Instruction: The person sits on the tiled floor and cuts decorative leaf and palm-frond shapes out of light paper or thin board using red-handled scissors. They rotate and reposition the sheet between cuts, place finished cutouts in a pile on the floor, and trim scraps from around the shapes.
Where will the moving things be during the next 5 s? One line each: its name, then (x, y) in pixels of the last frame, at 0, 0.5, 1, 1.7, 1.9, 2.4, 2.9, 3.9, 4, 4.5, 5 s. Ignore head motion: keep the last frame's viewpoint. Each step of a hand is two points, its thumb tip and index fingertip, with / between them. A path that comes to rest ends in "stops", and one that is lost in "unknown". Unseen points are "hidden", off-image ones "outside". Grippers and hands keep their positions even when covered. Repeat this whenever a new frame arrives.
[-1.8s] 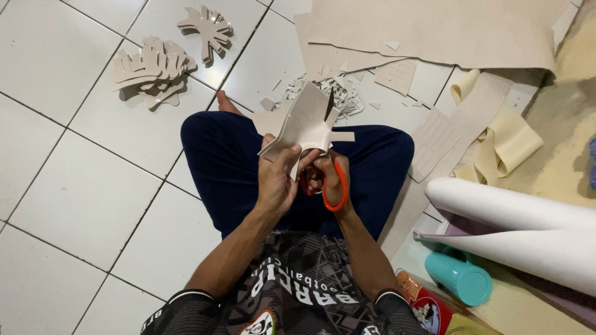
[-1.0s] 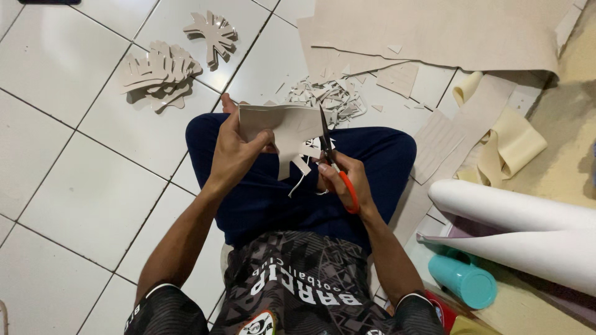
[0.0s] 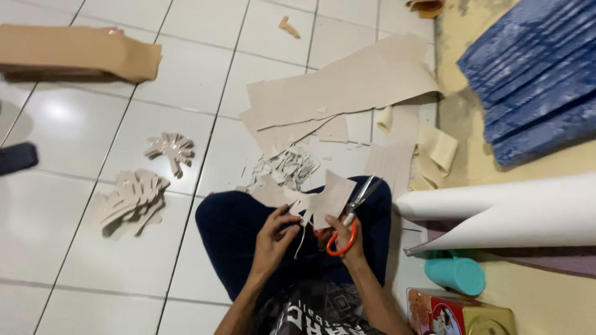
red-handled scissors: (349, 214) (319, 197) (331, 188) (313, 202) (306, 194) (307, 188) (305, 193) (304, 201) (304, 201) (305, 205) (309, 207)
beige palm-frond cutout: (317, 198) (295, 184) (309, 174) (267, 115) (275, 117) (285, 117) (282, 125) (283, 136) (284, 136) (279, 145) (289, 163)
left hand: (295, 229)/(296, 218) (291, 202)/(291, 187) (302, 196)/(300, 182) (266, 146)/(255, 129) (273, 152)/(259, 130) (280, 154)/(264, 128) (279, 161)/(263, 137) (279, 173)/(262, 148) (280, 173)/(264, 149) (257, 156)/(244, 123) (269, 178)/(276, 160)
right hand: (328, 216)/(326, 211) (302, 201)/(305, 195) (312, 190)/(315, 187) (309, 206)/(301, 207) (300, 195)/(293, 194) (299, 191)/(291, 189) (300, 198)/(289, 194) (298, 205)/(289, 206) (299, 207)/(292, 210) (296, 210)/(297, 209) (298, 212)/(285, 212)

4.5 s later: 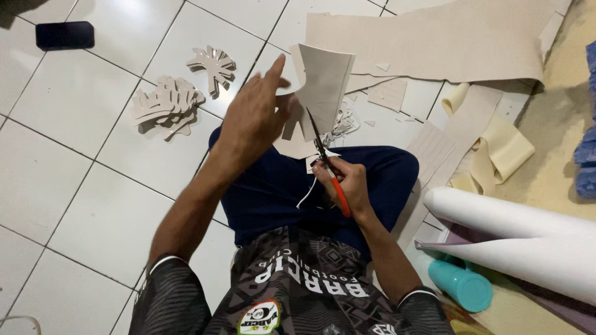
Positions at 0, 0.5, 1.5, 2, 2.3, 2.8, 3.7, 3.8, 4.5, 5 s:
red-handled scissors: (326, 164) (328, 167) (333, 156) (335, 153) (342, 149) (331, 160) (345, 151) (346, 145) (313, 173) (313, 167)
beige palm-frond cutout: (318, 91) (321, 114) (308, 126) (314, 125) (290, 118) (289, 122) (307, 158) (317, 141) (288, 102) (296, 108)
left hand: (290, 97)/(287, 56) (295, 124)/(308, 106) (302, 133)/(302, 127) (312, 135)/(314, 137) (294, 114)/(295, 117) (294, 124)/(291, 126) (311, 162)/(304, 136) (305, 132)/(296, 107) (289, 124)/(277, 100) (296, 132)/(284, 106)
right hand: (315, 166)/(317, 166) (315, 168)/(303, 164) (327, 161)/(316, 166) (325, 156)/(321, 162) (332, 149)/(325, 151) (323, 162)/(322, 173) (327, 162)/(327, 159) (328, 152)/(330, 146) (307, 175)/(303, 170) (305, 171)/(300, 164)

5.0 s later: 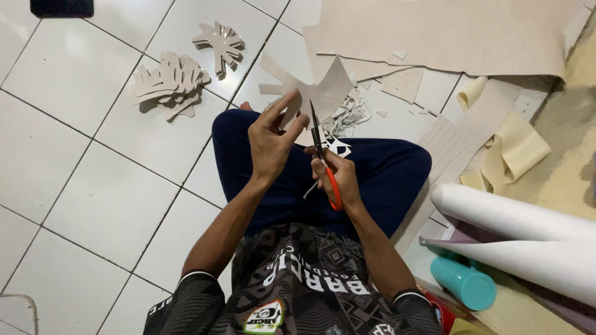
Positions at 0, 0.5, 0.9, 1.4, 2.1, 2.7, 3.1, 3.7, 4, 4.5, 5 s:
red-handled scissors: (321, 156) (325, 156) (330, 155) (331, 158) (335, 153) (336, 151) (349, 146) (354, 131) (322, 163) (321, 156) (324, 153)
beige palm-frond cutout: (307, 94) (314, 95) (319, 112) (315, 118) (315, 123) (323, 130) (322, 132) (312, 108) (288, 80) (297, 94) (299, 96)
left hand: (306, 119)/(295, 91) (314, 120)/(303, 89) (303, 119)/(262, 69) (301, 126)/(299, 101) (316, 119)/(306, 100) (319, 126)/(314, 109) (321, 127)/(315, 111) (313, 129)/(304, 110) (294, 102)/(283, 81) (304, 117)/(295, 94) (310, 119)/(299, 92)
right hand: (314, 160)/(307, 152) (315, 160)/(313, 165) (318, 158)/(308, 154) (320, 160)/(319, 176) (331, 164)/(322, 169) (335, 153)/(318, 160) (340, 145)/(326, 148) (329, 129)/(333, 121) (318, 164)/(310, 164) (315, 159)/(309, 153) (315, 158)/(316, 170)

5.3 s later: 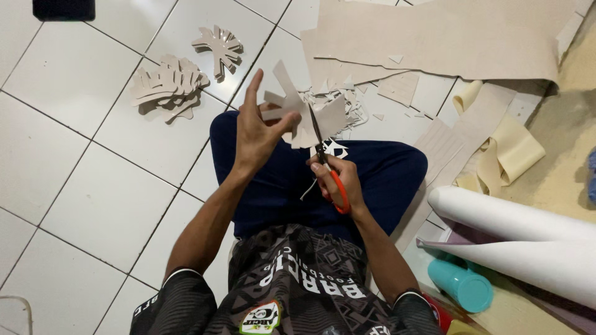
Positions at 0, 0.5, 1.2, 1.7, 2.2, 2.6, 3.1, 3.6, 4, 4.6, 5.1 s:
red-handled scissors: (322, 158) (327, 158) (334, 153) (331, 157) (332, 156) (330, 156) (326, 150) (322, 153) (321, 156) (327, 154) (328, 155)
beige palm-frond cutout: (303, 114) (308, 125) (316, 135) (321, 138) (317, 145) (259, 78) (276, 88) (282, 90) (283, 94) (289, 106) (303, 122)
left hand: (297, 115)/(259, 69) (300, 129)/(287, 97) (289, 140)/(305, 143) (318, 132)/(310, 108) (312, 123)/(307, 108) (271, 93)/(268, 89) (295, 113)/(295, 107) (298, 118)/(295, 112) (297, 117)/(296, 109) (303, 127)/(290, 112) (311, 127)/(299, 88)
right hand: (315, 164)/(310, 168) (318, 164)/(318, 177) (335, 155)/(324, 169) (336, 154)/(322, 164) (331, 153)/(322, 174) (323, 156)/(316, 165) (316, 153)/(314, 151) (314, 157)/(308, 154) (315, 161)/(310, 168) (320, 160)/(307, 159) (323, 162)/(310, 162)

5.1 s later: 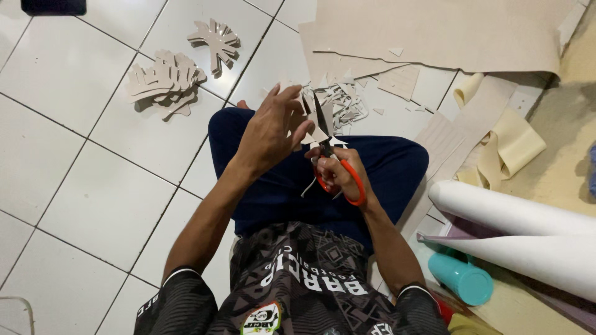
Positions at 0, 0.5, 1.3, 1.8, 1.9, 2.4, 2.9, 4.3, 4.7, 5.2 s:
red-handled scissors: (328, 151) (326, 148) (336, 158) (341, 156) (341, 161) (348, 175) (345, 169) (430, 190) (422, 184) (433, 187)
beige palm-frond cutout: (303, 118) (312, 130) (295, 131) (257, 110) (227, 69) (219, 43) stops
left hand: (311, 123)/(299, 84) (314, 126)/(312, 101) (290, 134)/(304, 121) (253, 96)/(250, 93) (212, 59)/(207, 59) (202, 29)/(200, 35) (272, 86)/(291, 59) (323, 211)/(327, 198) (324, 202)/(319, 191) (334, 203)/(338, 192)
right hand: (323, 158)/(310, 158) (323, 156)/(320, 169) (329, 167)/(327, 167) (334, 162)/(336, 173) (334, 161)/(333, 173) (345, 171)/(336, 181) (342, 161)/(330, 172) (379, 205)/(393, 185) (366, 202)/(385, 180) (377, 193)/(401, 172)

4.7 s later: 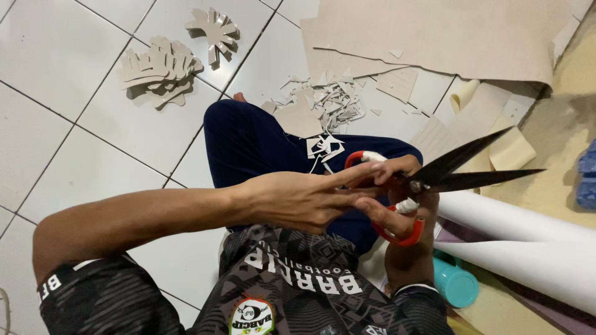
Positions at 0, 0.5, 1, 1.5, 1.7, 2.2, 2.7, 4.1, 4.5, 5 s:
red-handled scissors: (417, 186) (428, 189) (378, 137) (354, 149) (355, 149) (353, 146) (321, 135) (326, 136) (324, 139) (323, 141)
left hand: (319, 200)/(314, 188) (328, 201)/(333, 191) (347, 165)/(382, 137) (270, 123)/(238, 93) (271, 123)/(239, 94) (267, 121)/(238, 93) (279, 123)/(266, 102) (314, 136)/(311, 132) (303, 119)/(287, 102) (308, 122)/(292, 82)
right hand: (361, 202)/(381, 180) (373, 193)/(397, 173) (363, 142)/(356, 138) (344, 140)/(342, 146) (345, 141)/(343, 146) (341, 136)/(339, 141) (311, 124)/(307, 138) (318, 122)/(309, 133) (314, 124)/(304, 133) (313, 125)/(302, 135)

